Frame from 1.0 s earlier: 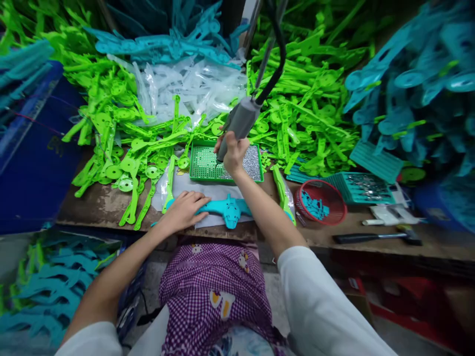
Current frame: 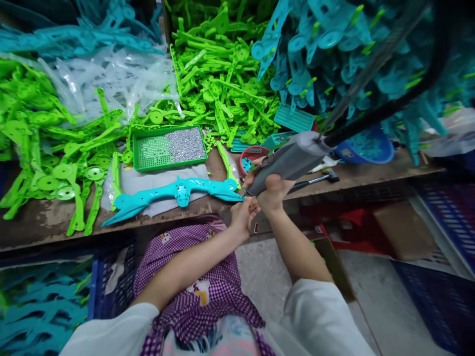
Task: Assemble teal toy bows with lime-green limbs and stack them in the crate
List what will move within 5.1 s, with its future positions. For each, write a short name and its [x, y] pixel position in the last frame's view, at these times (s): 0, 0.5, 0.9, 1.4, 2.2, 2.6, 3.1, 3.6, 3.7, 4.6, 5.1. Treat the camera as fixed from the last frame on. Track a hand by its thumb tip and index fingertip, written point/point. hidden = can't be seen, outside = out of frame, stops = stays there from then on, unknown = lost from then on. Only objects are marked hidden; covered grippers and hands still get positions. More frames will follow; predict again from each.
gray electric screwdriver: [288, 162] [270, 167] [275, 172] [167, 139] outside stops
teal toy bow with lime-green limbs: [181, 191] [181, 190] [181, 190] [181, 189] [177, 192] [179, 191] [181, 188] [153, 196] [149, 197] [152, 192] [170, 189]
left hand: [252, 193]/[252, 199] [252, 195]/[250, 202] [249, 198]/[251, 206] [253, 198]/[253, 205] [119, 196]/[115, 188] [120, 196]/[116, 189] [117, 198]/[107, 192] [65, 220]/[62, 222] [66, 222]/[53, 223] [68, 212]/[58, 214] [68, 224]/[58, 221]
right hand: [271, 176]/[253, 165] [259, 177]/[248, 173] [260, 184]/[248, 183] unknown

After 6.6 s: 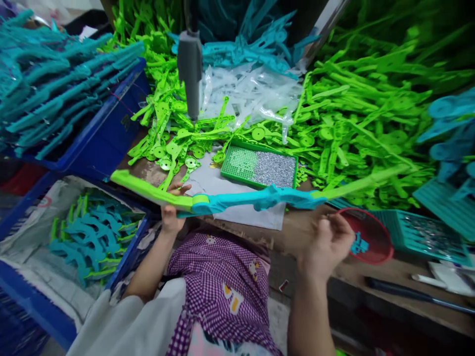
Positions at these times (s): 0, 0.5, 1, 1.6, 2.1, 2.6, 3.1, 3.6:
teal toy bow with lime-green limbs: [267, 197] [262, 204] [246, 181] [211, 206] [240, 203] [254, 197] [252, 204] [244, 198]
left hand: [170, 206]/[179, 195] [163, 189]/[165, 184] [310, 234]/[305, 222] [275, 242]/[270, 229] [229, 229]/[226, 221] [228, 197]/[227, 187] [234, 211]/[225, 205] [232, 205]/[224, 202]

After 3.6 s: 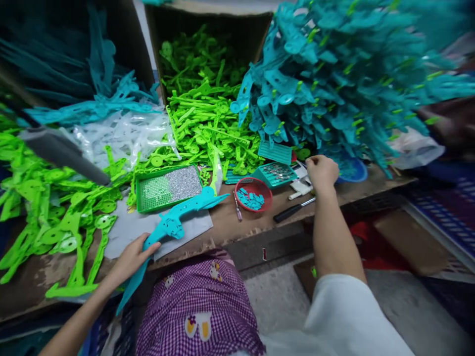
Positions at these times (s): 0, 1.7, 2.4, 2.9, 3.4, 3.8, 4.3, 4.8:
teal ribbed plastic lid: [275, 151] hidden [364, 190] stops

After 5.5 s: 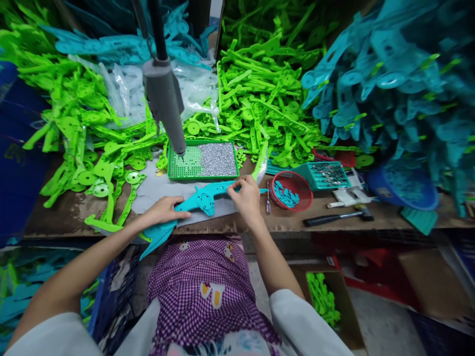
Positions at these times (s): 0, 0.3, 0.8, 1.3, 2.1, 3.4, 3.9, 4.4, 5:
teal toy bow with lime-green limbs: [204, 201] [203, 199] [190, 221] [174, 231] [176, 224] [163, 222] [160, 223] [167, 231] [168, 233]
black-handled mallet: [339, 217] [339, 217] [339, 218] [306, 222] [245, 230] [316, 252] [293, 242] [270, 245] [276, 236]
left hand: [192, 215]/[184, 212] [192, 214]/[185, 210] [173, 238]/[167, 236] [142, 244]/[166, 230] [148, 239]/[174, 225] [136, 240]/[160, 215] [131, 245]/[157, 217] [137, 247]/[164, 229] [141, 249]/[166, 230]
right hand: [231, 187]/[231, 190] [227, 186]/[227, 189] [340, 212]/[346, 219] unknown

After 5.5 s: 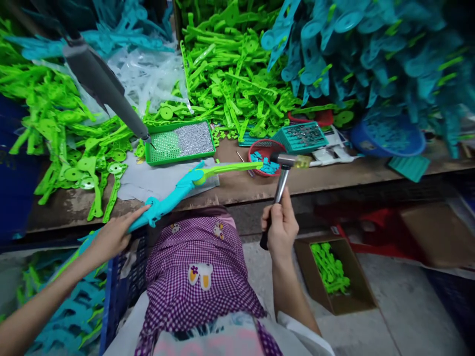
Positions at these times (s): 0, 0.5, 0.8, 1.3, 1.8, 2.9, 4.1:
teal toy bow with lime-green limbs: [154, 212] [150, 228] [124, 242] [163, 203] [221, 192] [229, 188] [220, 192]
black-handled mallet: [276, 200] [285, 204] [255, 197] [280, 213] [305, 233] [240, 199] [193, 198]
left hand: [127, 230]/[148, 205] [136, 245]/[149, 216] [122, 260]/[126, 240] [147, 224]/[152, 197] [199, 197]/[215, 182] [201, 200]/[207, 187] [146, 201]/[148, 191]
right hand: [273, 206]/[282, 188] [278, 211]/[291, 192] [254, 202]/[261, 182] [273, 222]/[286, 203] [285, 240]/[309, 223] [237, 205]/[244, 195] [193, 211]/[189, 194]

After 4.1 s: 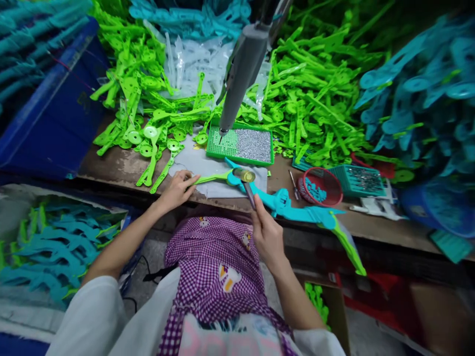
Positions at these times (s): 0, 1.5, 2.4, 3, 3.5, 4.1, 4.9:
teal toy bow with lime-green limbs: [281, 204] [294, 207] [282, 210] [293, 205] [279, 216] [310, 271] [348, 169]
black-handled mallet: [252, 200] hidden [236, 206] [268, 181] [264, 192] [286, 239] [427, 175]
left hand: [195, 186]/[200, 177] [192, 178]/[191, 175] [198, 192]/[195, 187] [197, 180]/[194, 177] unknown

